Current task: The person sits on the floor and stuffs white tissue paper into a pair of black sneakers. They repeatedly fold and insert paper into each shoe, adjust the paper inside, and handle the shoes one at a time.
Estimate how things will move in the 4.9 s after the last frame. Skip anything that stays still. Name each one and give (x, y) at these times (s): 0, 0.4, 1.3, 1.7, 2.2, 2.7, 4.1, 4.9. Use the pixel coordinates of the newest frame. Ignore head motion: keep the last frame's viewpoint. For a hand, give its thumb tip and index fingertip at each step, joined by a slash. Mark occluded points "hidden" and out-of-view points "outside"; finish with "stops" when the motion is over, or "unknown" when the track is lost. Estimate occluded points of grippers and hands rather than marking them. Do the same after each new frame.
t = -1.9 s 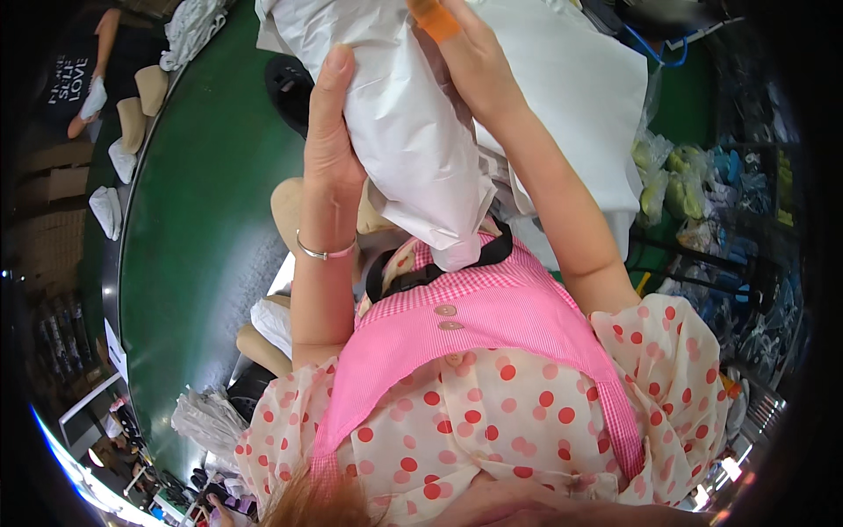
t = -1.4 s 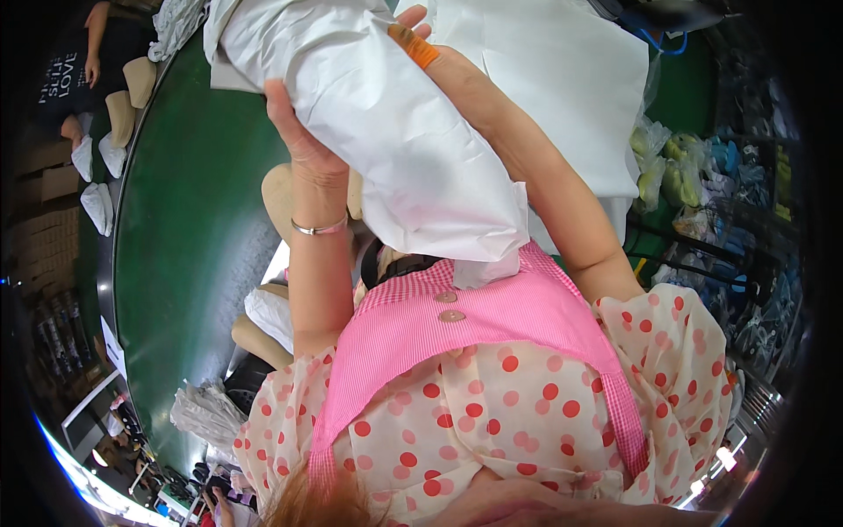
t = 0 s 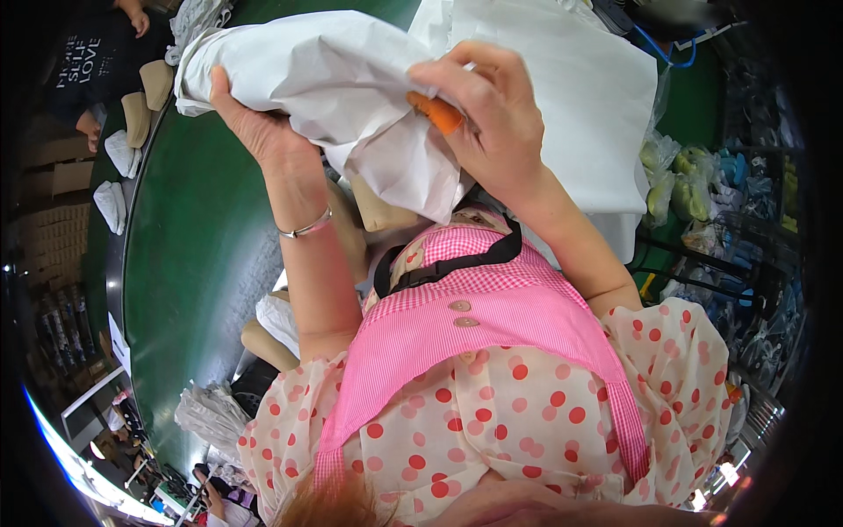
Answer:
white tissue paper bundle: (329, 92) (283, 86) (347, 68) (384, 40) (391, 66) (427, 69) (391, 87) (326, 85)
left hand: (212, 68)/(251, 39) (193, 77)/(253, 23) (349, 67)/(349, 46) (395, 74)/(415, 79) (324, 76)/(355, 51) (365, 60)/(403, 64) (323, 86)/(361, 80) (343, 103)/(343, 84)
right hand: (421, 96)/(421, 65) (389, 133)/(382, 111) (478, 31)/(446, 37) (503, 7)/(464, 1) (447, 64)/(408, 58) (482, 38)/(433, 32) (437, 60)/(401, 69) (424, 75)/(403, 82)

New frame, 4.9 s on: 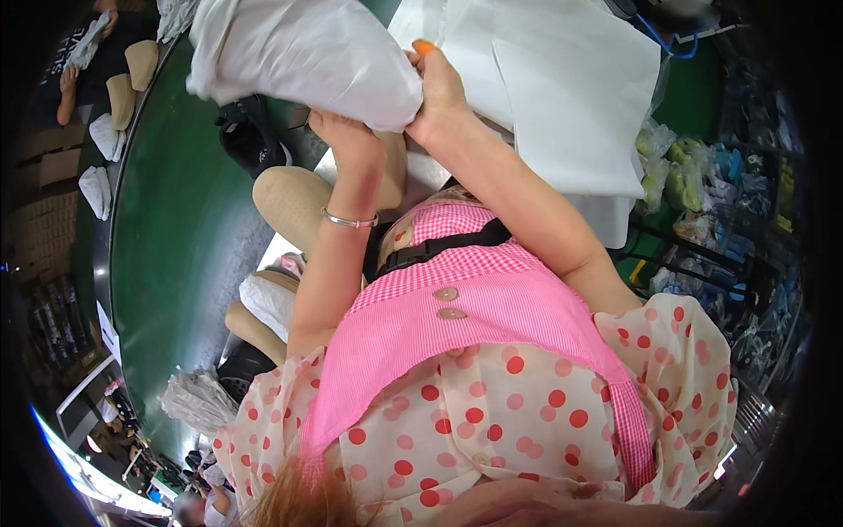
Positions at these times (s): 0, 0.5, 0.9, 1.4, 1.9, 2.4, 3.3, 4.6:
white tissue paper bundle: (310, 55) (335, 44) (329, 48) (308, 40) (288, 48) (322, 69) (300, 94) (292, 97)
left hand: (328, 74)/(329, 55) (334, 61)/(338, 42) (334, 54)/(341, 39) (263, 52)/(309, 22) (281, 57)/(313, 31) (249, 28)/(250, 21) (182, 74)/(208, 77) (201, 68)/(240, 48)
right hand: (415, 45)/(393, 52) (425, 38)/(406, 40) (426, 31)/(398, 44) (387, 38)/(364, 39) (398, 84)/(401, 21) (400, 146)/(389, 60) (405, 149)/(390, 51) (346, 81)/(349, 85)

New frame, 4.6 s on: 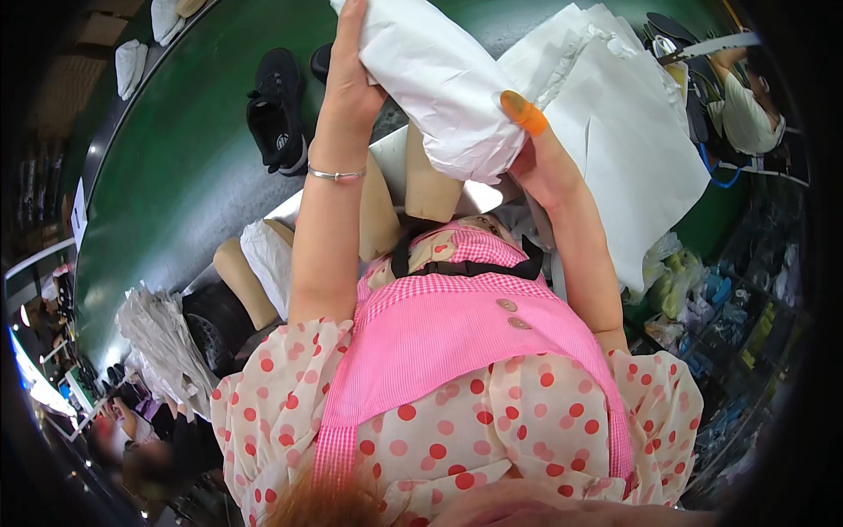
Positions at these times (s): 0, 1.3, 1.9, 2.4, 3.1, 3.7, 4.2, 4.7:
white tissue paper bundle: (437, 82) (493, 34) (508, 39) (482, 11) (420, 19) stops
black sneaker with hang tag: (323, 63) (323, 63) (394, 36) (385, 35) (367, 48) (354, 42) (362, 53) (362, 55)
black sneaker: (278, 112) (288, 60) (260, 69) stops
left hand: outside (335, 60)/(313, 66) (358, 20)/(372, 9) (395, 69)/(389, 59) (360, 16)/(355, 15) (363, 63)/(368, 58) (356, 65)/(349, 63) (334, 27)/(326, 41)
right hand: (502, 102)/(477, 97) (531, 76)/(560, 63) (546, 86)/(577, 62) (495, 37)/(530, 17) (400, 63)/(407, 31) (419, 51)/(402, 49) (409, 75)/(404, 47) (401, 79)/(409, 69)

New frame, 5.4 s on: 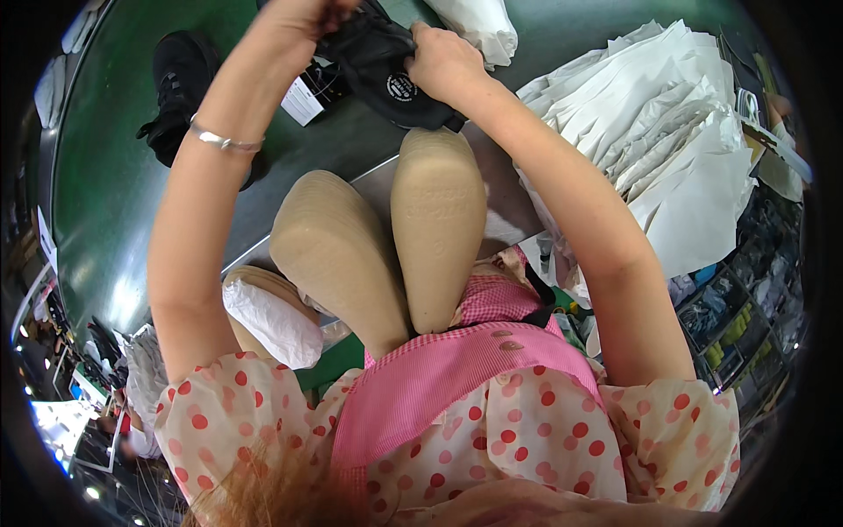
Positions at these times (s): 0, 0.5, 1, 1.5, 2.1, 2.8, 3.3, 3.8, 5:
white tissue paper bundle: (477, 22) (477, 22) (477, 22) (477, 22) (477, 22) outside (485, 63) (457, 74) (396, 13)
black sneaker with hang tag: (382, 59) (359, 44) (362, 60) (357, 66) (349, 59) (360, 33) (368, 73) (309, 18) (289, 52)
left hand: outside/(329, 5) (371, 84)/(365, 67) (317, 20)/(310, 35) (348, 33)/(348, 35) outside outside outside (310, 23)/outside (331, 44)/(315, 41)
right hand: (407, 59)/(420, 47) (400, 60)/(415, 48) (387, 65)/(405, 49) (392, 66)/(403, 62) (382, 64)/(410, 62) (520, 32)/outside (529, 115)/(543, 13) (558, 77)/(532, 54) outside

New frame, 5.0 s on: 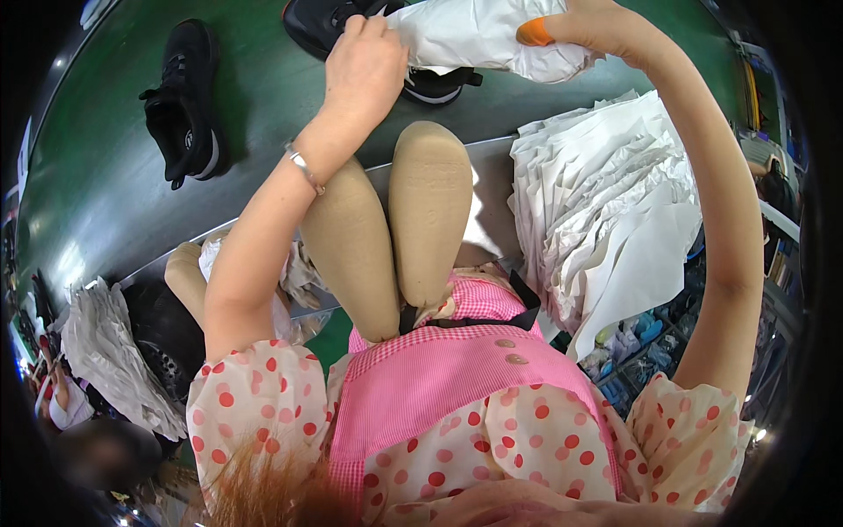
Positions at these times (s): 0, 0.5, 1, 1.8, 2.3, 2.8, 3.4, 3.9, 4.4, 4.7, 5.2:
white tissue paper bundle: (487, 37) (455, 24) (448, 28) (382, 44) (361, 43) (422, 42) (408, 31) (393, 29) (394, 39) (380, 42) (364, 46)
black sneaker with hang tag: (369, 40) (363, 44) (357, 46) (353, 53) (332, 55) (392, 44) (392, 43) (380, 36) (383, 42) (372, 38) (363, 51)
left hand: (404, 46)/(392, 40) (380, 70)/(375, 57) (394, 78)/(410, 57) (365, 8)/(369, 2) outside/(352, 2) outside outside outside outside (389, 64)/(351, 24) (374, 68)/(325, 38)
right hand: (522, 32)/(514, 5) outside/(480, 1) outside/(476, 0) (403, 64)/(410, 27) (373, 69)/(392, 28) (427, 66)/(450, 33) (395, 49)/(429, 24) (375, 61)/(408, 31) (399, 61)/(419, 29) (403, 59)/(412, 16) (388, 57)/(396, 35)

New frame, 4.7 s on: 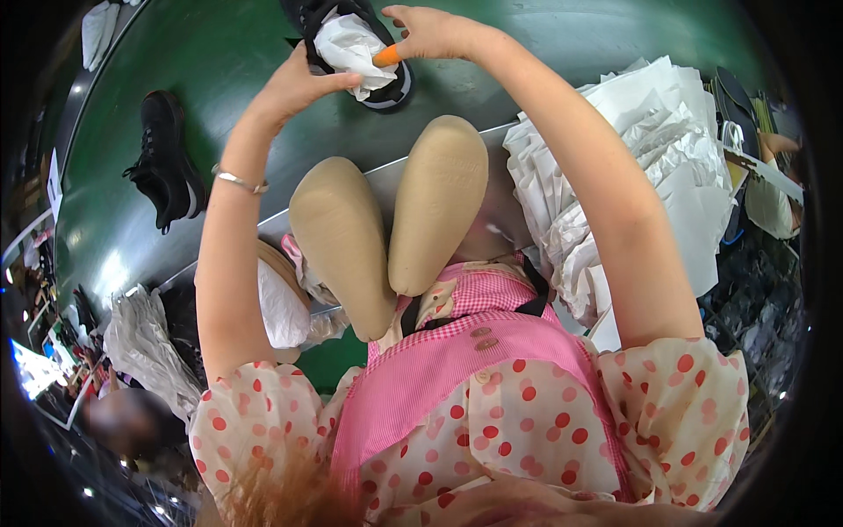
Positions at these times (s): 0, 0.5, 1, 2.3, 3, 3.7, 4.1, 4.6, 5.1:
white tissue paper bundle: (352, 50) (345, 54) (337, 45) (319, 57) (322, 66) (387, 25) (404, 47) (398, 47) (423, 45)
black sneaker with hang tag: (345, 46) (345, 57) (340, 55) (325, 58) (316, 53) (382, 39) (385, 44) (366, 45) (375, 43)
black sneaker: (166, 161) (166, 161) (166, 161) (166, 161) (166, 161) (166, 161) (166, 161) (166, 161) (145, 173)
left hand: (358, 73)/(324, 35) (357, 73)/(307, 51) (367, 58)/(295, 45) (312, 63)/(281, 56) (295, 53)/(309, 45) (386, 33)/(394, 52) (377, 28)/(369, 2) (371, 30)/(374, 9) (140, 189)/(128, 201)
right hand: (380, 62)/(389, 14) (372, 59)/(377, 35) (360, 70)/(371, 39) (345, 60)/(355, 46) (336, 80)/(357, 62) (409, 45)/(420, 32) (425, 46)/(431, 48) (405, 14)/(393, 24) (418, 6)/(404, 22)

